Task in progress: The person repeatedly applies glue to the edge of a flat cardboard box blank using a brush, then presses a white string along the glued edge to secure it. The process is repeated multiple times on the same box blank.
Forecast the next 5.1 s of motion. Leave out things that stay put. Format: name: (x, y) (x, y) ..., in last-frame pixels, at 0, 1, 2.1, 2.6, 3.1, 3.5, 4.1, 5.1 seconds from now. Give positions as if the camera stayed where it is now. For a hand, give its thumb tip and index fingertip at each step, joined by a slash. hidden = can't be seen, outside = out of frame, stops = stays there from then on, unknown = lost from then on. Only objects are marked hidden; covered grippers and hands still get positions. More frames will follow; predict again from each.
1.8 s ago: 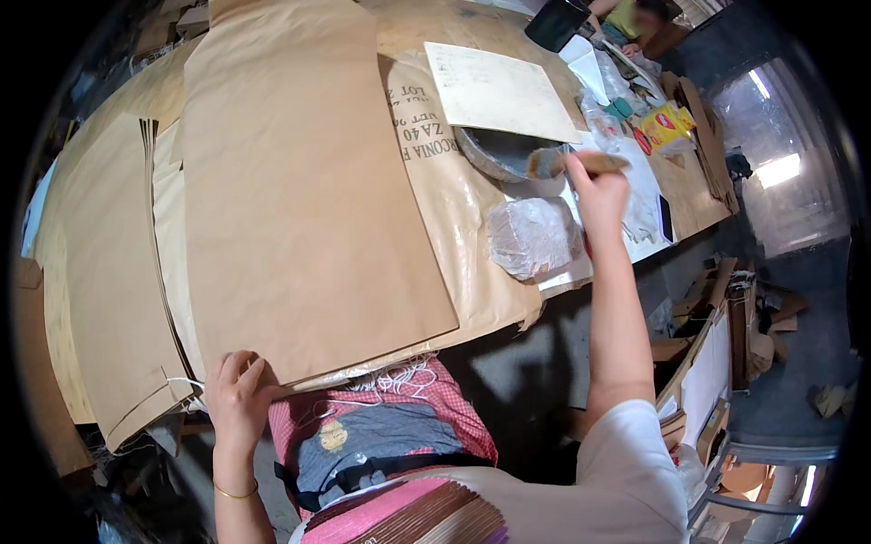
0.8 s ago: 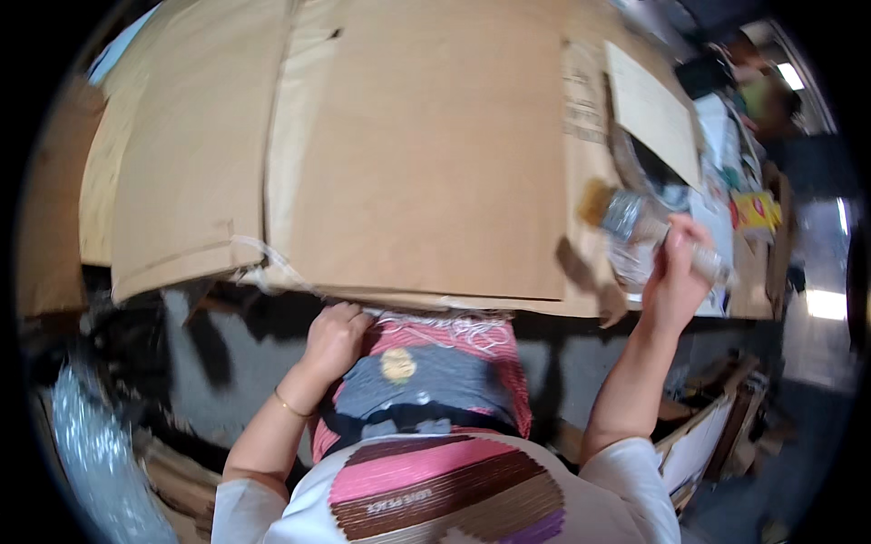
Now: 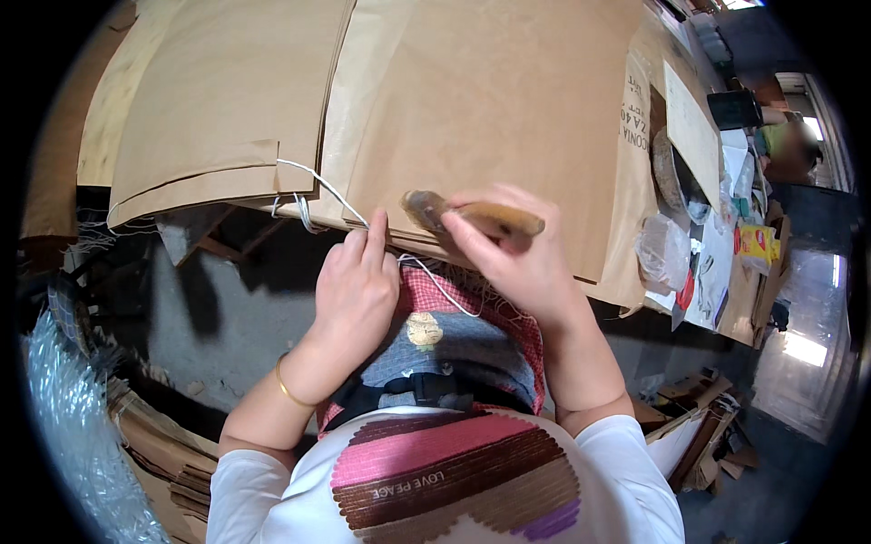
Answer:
wooden-handled glue brush: (470, 215) (664, 284) stops
flat brown paper bag: (504, 95) (504, 95) (504, 95) (511, 101) (503, 95) (512, 92) (521, 83) (236, 38)
white string: (433, 279) (459, 316) (513, 231) (524, 235) (513, 234) (503, 233) (498, 229) (206, 192)
left hand: (385, 274)/(377, 263) (421, 330)/(419, 327) (364, 195)/(366, 186) (377, 225)/(405, 208) (383, 185)/(368, 183) (442, 264)/(425, 180) (399, 225)/(360, 153) (108, 199)/(112, 211)
right hand: (457, 221)/(459, 209) (659, 299)/(664, 275) (584, 257)/(590, 254) (582, 253)/(594, 250) (561, 230)/(574, 237) (489, 257)/(533, 209) (576, 242)/(595, 227) (312, 192)/(311, 151)

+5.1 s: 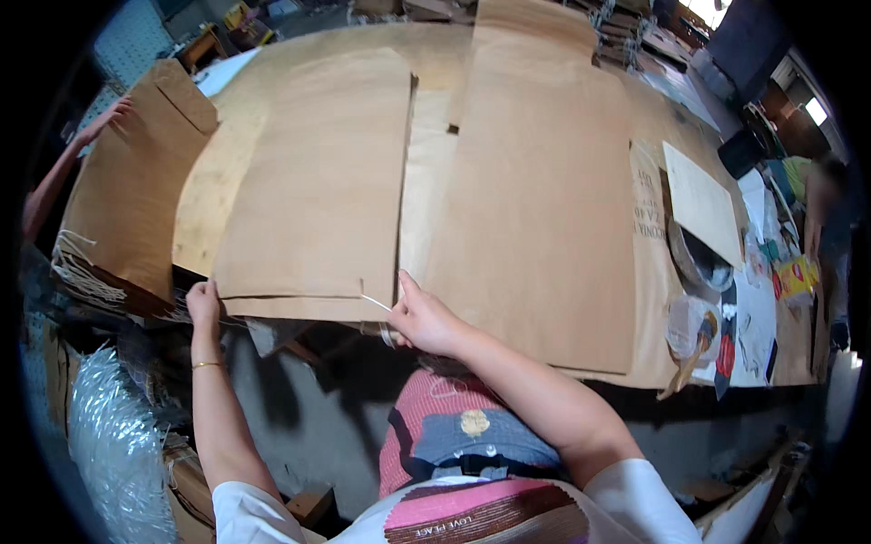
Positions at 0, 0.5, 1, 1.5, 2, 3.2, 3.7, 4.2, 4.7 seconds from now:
wooden-handled glue brush: (691, 354) (697, 359) (682, 376) (511, 313) (612, 324) (707, 352) stops
flat brown paper bag: (531, 197) (531, 197) (531, 197) (531, 197) (531, 197) (531, 197) (531, 197) (549, 235) (542, 234)
white string: hidden (493, 378) (506, 405) hidden hidden (568, 356) (550, 338) stops
left hand: (210, 279)/(213, 290) (450, 400)/(450, 395) (474, 408)/(472, 405) (438, 373)/(437, 367) (428, 371)/(428, 368) (423, 327)/(424, 322) (433, 316)/(433, 306) (447, 339)/(469, 324) (444, 310)/(436, 300)
right hand: (392, 311)/(391, 279) (700, 372)/(704, 339) (683, 362)/(681, 370) (503, 307)/(507, 316) (606, 323)/(616, 332) (640, 376)/(635, 370) (616, 352)/(623, 351) (605, 358)/(609, 349) (599, 336)/(607, 333)

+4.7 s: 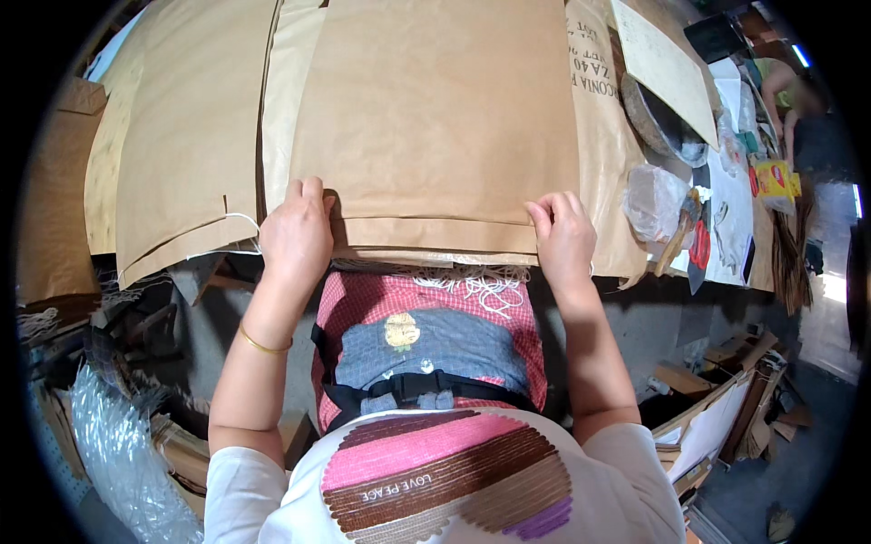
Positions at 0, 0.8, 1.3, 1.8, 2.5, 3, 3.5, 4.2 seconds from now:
wooden-handled glue brush: (679, 231) (679, 231) (679, 231) (679, 231) (685, 243) (702, 137) (724, 124) (404, 220)
flat brown paper bag: (438, 88) (455, 75) (420, 55) (173, 103) (206, 98) stops
white string: (448, 218) (454, 218) (445, 277) (187, 238) (174, 237) stops
white string: hidden hidden hidden hidden hidden hidden (379, 294) (362, 265)
left hand: (328, 204)/(316, 195) (316, 205)/(306, 178) (315, 241)/(315, 250) (116, 252)/(122, 263) (372, 276)/(371, 265) (369, 275)/(370, 258) (348, 317)/(354, 311) (339, 292)/(333, 285)
right hand: (536, 208)/(545, 203) (559, 216)/(576, 209) (584, 237)/(581, 220) (280, 175)/(278, 154) (686, 248)/(691, 228) (697, 124)/(694, 138) (723, 110)/(725, 130) (390, 230)/(390, 213)

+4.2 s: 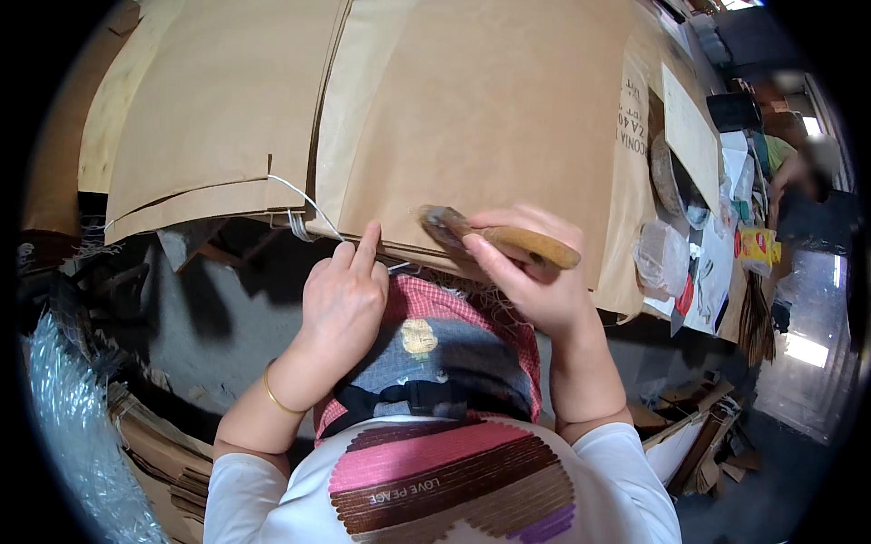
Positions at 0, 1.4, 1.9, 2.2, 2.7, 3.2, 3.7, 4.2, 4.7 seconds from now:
wooden-handled glue brush: (497, 238) (670, 286) stops
flat brown paper bag: (490, 102) (490, 102) (490, 102) (490, 102) (494, 111) (495, 112) (513, 104) (525, 97) (521, 72)
white string: (401, 267) (512, 363) (501, 236) (510, 240) (502, 239) (499, 240) (496, 240) (492, 237) (490, 285)
left hand: (372, 290)/(366, 281) (420, 348)/(428, 338) (361, 206)/(362, 201) (362, 207)/(366, 197) (386, 245)/(404, 218) (378, 197)/(371, 180) (405, 247)/(364, 168) (405, 239)/(367, 165) (353, 230)/(354, 241)
right hand: (472, 242)/(474, 226) (514, 373)/(503, 363) (578, 264)/(579, 265) (583, 268)/(589, 269) (569, 271)/(575, 262) (562, 242)/(572, 239) (561, 261)/(596, 242) (575, 254)/(594, 251) (603, 277)/(600, 267)

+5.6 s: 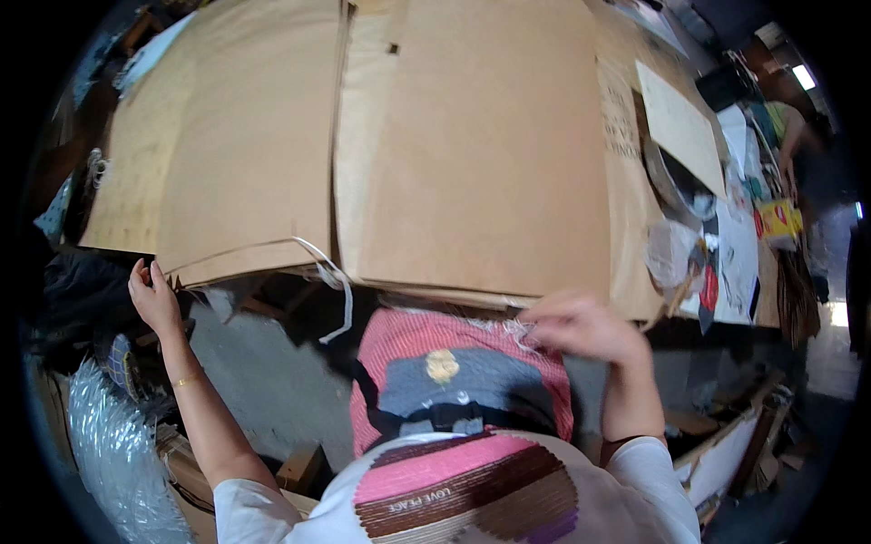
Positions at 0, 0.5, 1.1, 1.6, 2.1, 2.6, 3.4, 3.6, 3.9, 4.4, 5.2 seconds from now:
wooden-handled glue brush: (685, 283) (705, 301) (495, 261) (598, 272) (687, 294) (683, 287) stops
white string: hidden hidden (430, 316) (443, 323) (458, 330) (473, 337) (497, 386) (518, 358) (515, 268) (522, 268) (509, 268)
left hand: (156, 259)/(148, 259) (418, 310)/(419, 302) (399, 341)/(400, 328) (403, 309)/(397, 301) (400, 310)/(398, 304) (433, 362)/(435, 359) (463, 381)/(464, 379) (373, 345)/(380, 340) (391, 255)/(388, 250) (389, 268)/(408, 249) (437, 263)/(435, 230)
right hand: (552, 334)/(539, 318) (699, 297)/(711, 293) (475, 253)/(473, 255) (589, 259)/(595, 271) (687, 272)/(682, 282) (686, 296)/(688, 271) (512, 397)/(502, 386) (593, 366)/(587, 353) (595, 279)/(598, 278) (592, 283)/(608, 277) (562, 257)/(565, 242)

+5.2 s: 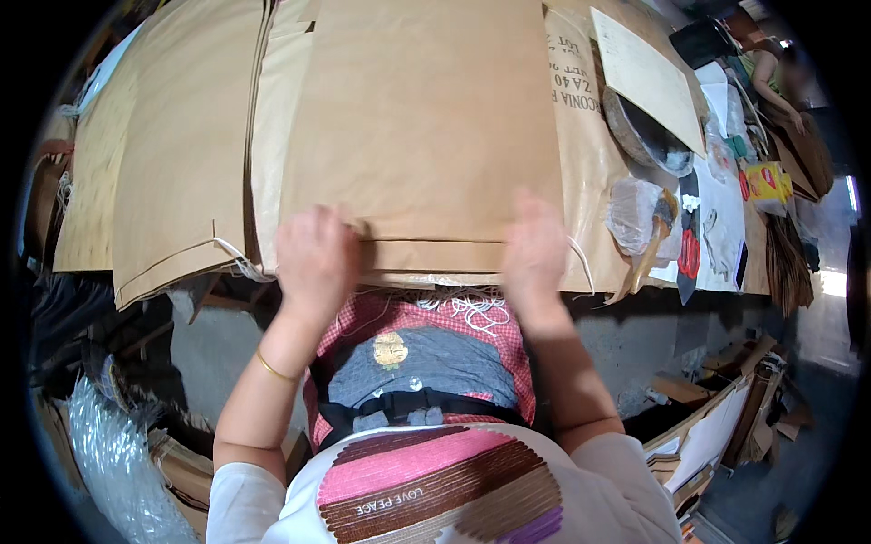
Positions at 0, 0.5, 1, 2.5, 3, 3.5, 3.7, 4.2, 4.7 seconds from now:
wooden-handled glue brush: (651, 242) (651, 242) (651, 242) (685, 249) (690, 143) (705, 145) (508, 229) (370, 248) (530, 241)
flat brown paper bag: (422, 109) (431, 96) (429, 75) (184, 134) stops
white string: (429, 243) (436, 244) hidden hidden (171, 257) stops
white string: hidden hidden hidden hidden (371, 314) (313, 306) hidden hidden hidden
left hand: (359, 246)/(349, 212) (356, 270)/(303, 209) (307, 248)/(266, 214) (365, 326)/(371, 310) (356, 339)/(351, 329) (329, 343)/(333, 331) (318, 337)/(323, 320) (325, 305)/(317, 307) (318, 307)/(311, 308)
right hand: (499, 225)/(503, 207) (532, 237)/(560, 214) (578, 239)/(582, 209) (674, 240)/(678, 229) (681, 129)/(678, 146) (703, 124)/(697, 142) (537, 229)/(537, 213) (369, 255)/(366, 243) (526, 236)/(535, 247)

